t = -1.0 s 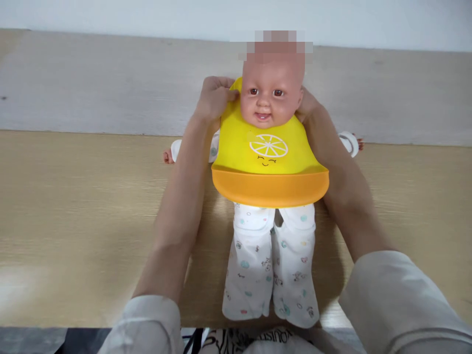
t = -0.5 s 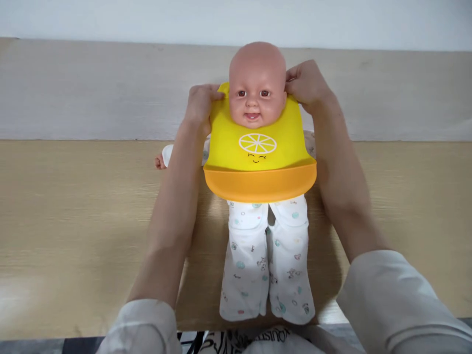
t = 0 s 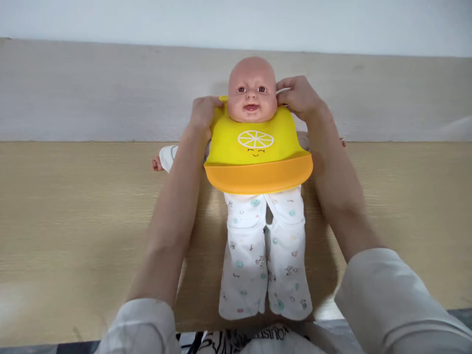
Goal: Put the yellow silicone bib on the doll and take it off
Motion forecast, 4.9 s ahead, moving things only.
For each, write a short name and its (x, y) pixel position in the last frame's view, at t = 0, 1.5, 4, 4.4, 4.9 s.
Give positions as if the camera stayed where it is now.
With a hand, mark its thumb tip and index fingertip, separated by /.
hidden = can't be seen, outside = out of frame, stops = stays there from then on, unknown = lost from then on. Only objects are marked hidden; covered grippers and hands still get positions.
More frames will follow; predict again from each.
yellow silicone bib: (256, 148) (270, 163) (271, 175) stops
baby doll in white pajamas: (260, 184) (267, 202) stops
right hand: (273, 99)/(271, 100) (291, 181)/(291, 145) unknown

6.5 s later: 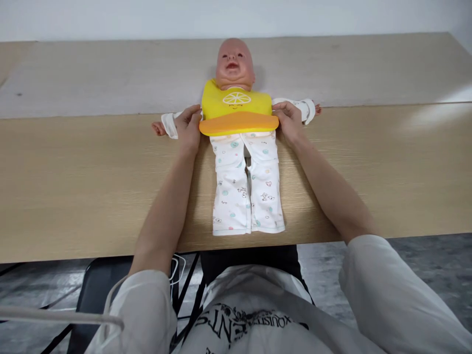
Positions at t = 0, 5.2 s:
yellow silicone bib: (237, 108) (258, 249)
baby doll in white pajamas: (242, 136) (261, 257)
left hand: (201, 109)/(201, 107) (249, 177)/(236, 141)

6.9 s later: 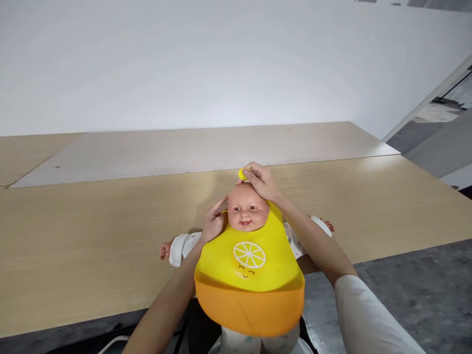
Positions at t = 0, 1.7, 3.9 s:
yellow silicone bib: (249, 272) (251, 266) (353, 207)
left hand: (230, 214)/(230, 197) (228, 215)/(230, 204) (214, 268)/(214, 263)
right hand: (244, 171)/(243, 178) (251, 175)/(255, 182) (399, 170)/(400, 170)

